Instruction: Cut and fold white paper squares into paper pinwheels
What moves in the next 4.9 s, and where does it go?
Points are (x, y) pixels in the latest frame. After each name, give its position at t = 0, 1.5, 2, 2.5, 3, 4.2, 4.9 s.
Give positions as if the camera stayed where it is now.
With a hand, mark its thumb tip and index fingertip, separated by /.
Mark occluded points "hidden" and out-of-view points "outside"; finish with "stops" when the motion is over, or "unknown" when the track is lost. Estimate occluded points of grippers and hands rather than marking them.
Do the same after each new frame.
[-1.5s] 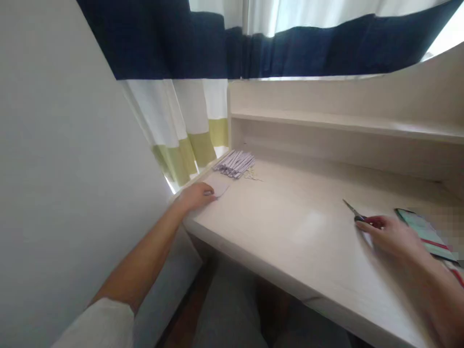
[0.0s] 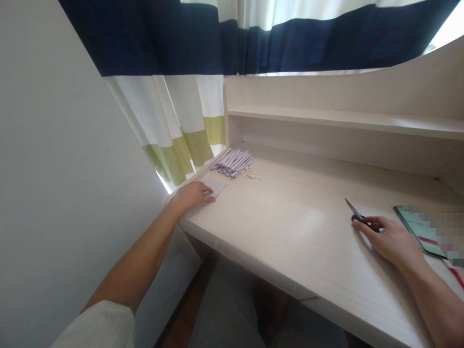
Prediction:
white paper square: (215, 185) (215, 185) (213, 186) (214, 185) (216, 177) (413, 105) (415, 120)
black-handled scissors: (357, 215) (358, 215) (358, 216) (357, 215) (358, 215) (398, 188) (398, 188)
left hand: (215, 197)/(210, 191) (209, 194)/(209, 195) (210, 194)/(208, 195) (207, 191)/(208, 192) (209, 176)/(210, 176) (372, 130)/(383, 108) (377, 134)/(363, 126)
right hand: (354, 221)/(362, 224) (355, 221)/(362, 223) (355, 221)/(362, 224) (355, 221)/(363, 223) (357, 221)/(366, 223) (419, 135)/(431, 115) (426, 127)/(436, 127)

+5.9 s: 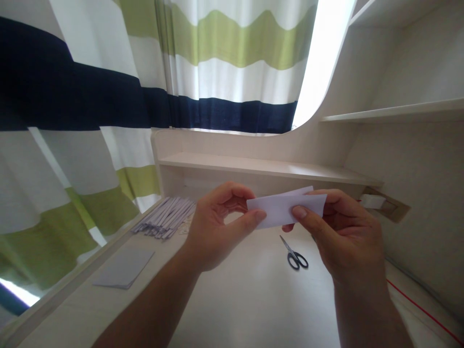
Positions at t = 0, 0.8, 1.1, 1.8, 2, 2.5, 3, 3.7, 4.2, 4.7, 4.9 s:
white paper square: (284, 208) (286, 218) (273, 235) (272, 226) (272, 228) (272, 230) (272, 233) (271, 221) (270, 212) (266, 207) (266, 205)
left hand: (266, 212)/(255, 203) (276, 219)/(279, 218) (272, 215)/(270, 214) (266, 210)/(263, 207) (266, 210)/(264, 208) (267, 210)/(263, 210) (269, 212)/(264, 214) (268, 207)/(262, 208) (267, 204)/(261, 219) (261, 198)/(258, 214) (260, 197)/(258, 212)
right hand: (291, 208)/(300, 203) (287, 210)/(294, 204) (274, 225)/(278, 222) (281, 214)/(282, 213) (280, 213)/(283, 214) (281, 213)/(284, 216) (286, 204)/(286, 214) (279, 208)/(276, 216) (279, 206)/(273, 220) (276, 209)/(269, 221) (275, 211)/(272, 223)

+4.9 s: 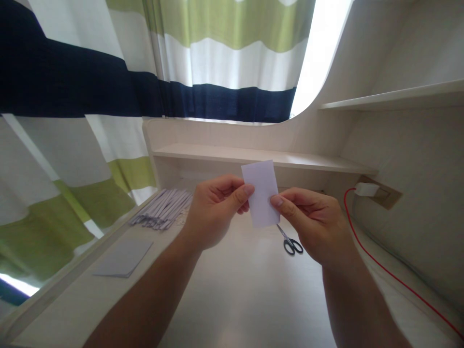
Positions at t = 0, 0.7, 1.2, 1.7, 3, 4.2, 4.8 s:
white paper square: (262, 193) (257, 189) (265, 200) (267, 207) (263, 202) (250, 184) (258, 196)
left hand: (256, 185)/(254, 201) (251, 182)/(251, 192) (260, 192)/(256, 205) (265, 198)/(259, 211) (259, 194)/(255, 206) (242, 178)/(241, 188) (250, 185)/(246, 196)
right hand: (270, 199)/(267, 211) (269, 203)/(264, 214) (275, 197)/(272, 212) (276, 195)/(272, 203) (271, 198)/(265, 207) (268, 206)/(270, 217) (275, 209)/(272, 199)

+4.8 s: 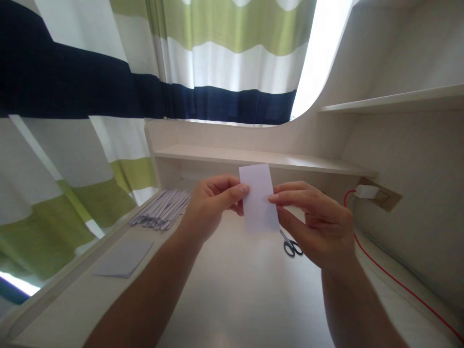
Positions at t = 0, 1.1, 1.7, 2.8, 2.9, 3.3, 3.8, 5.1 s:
white paper square: (259, 197) (256, 197) (261, 200) (268, 207) (268, 207) (268, 207) (260, 202) (260, 197)
left hand: (251, 187)/(247, 197) (255, 190)/(250, 190) (265, 204)/(261, 194) (268, 204)/(267, 201) (269, 206)/(267, 202) (268, 210)/(267, 204) (260, 198)/(259, 194) (259, 192)/(256, 191)
right hand: (276, 211)/(272, 201) (271, 219)/(268, 212) (271, 208)/(275, 203) (278, 200)/(276, 204) (278, 199)/(278, 205) (277, 200)/(277, 208) (264, 212)/(265, 208) (264, 209)/(266, 205)

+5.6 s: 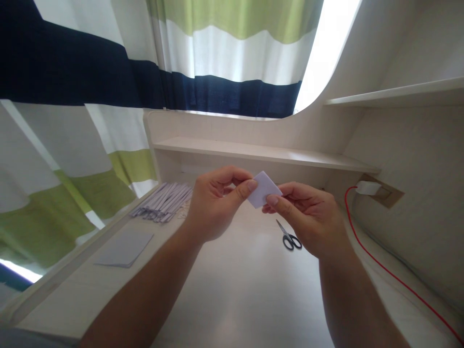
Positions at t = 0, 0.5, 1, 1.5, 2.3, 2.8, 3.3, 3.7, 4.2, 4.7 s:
white paper square: (264, 189) (261, 185) (265, 185) (265, 188) (273, 182) (266, 184) (267, 186) (268, 185) (256, 189) (249, 241)
left hand: (260, 185)/(257, 185) (256, 180)/(250, 183) (260, 182)/(254, 185) (254, 176)/(259, 187) (260, 190)/(260, 174) (258, 191)/(264, 178) (257, 190)/(266, 187) (254, 180)/(257, 178) (239, 174)/(234, 173) (236, 238)/(245, 229)
right hand: (267, 200)/(264, 200) (263, 203)/(260, 211) (262, 203)/(259, 216) (275, 188)/(267, 202) (287, 179)/(272, 191) (277, 182)/(265, 197) (270, 187)/(266, 177) (274, 187)/(281, 164) (270, 198)/(277, 167) (262, 249)/(264, 224)

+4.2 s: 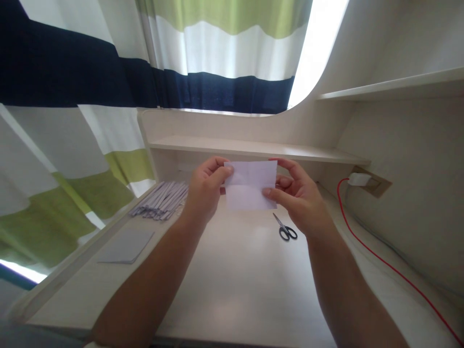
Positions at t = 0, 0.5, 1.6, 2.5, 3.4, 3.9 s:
white paper square: (250, 185) (246, 235) (243, 239) (241, 232) stops
left hand: (234, 171)/(230, 171) (234, 232)/(242, 223) (236, 247)/(239, 231) (232, 239)/(234, 225) stops
right hand: (264, 192)/(270, 163) (258, 241)/(260, 218) (285, 238)/(290, 240) (283, 239)/(287, 239) (280, 230)/(285, 237) (281, 228)/(285, 238)

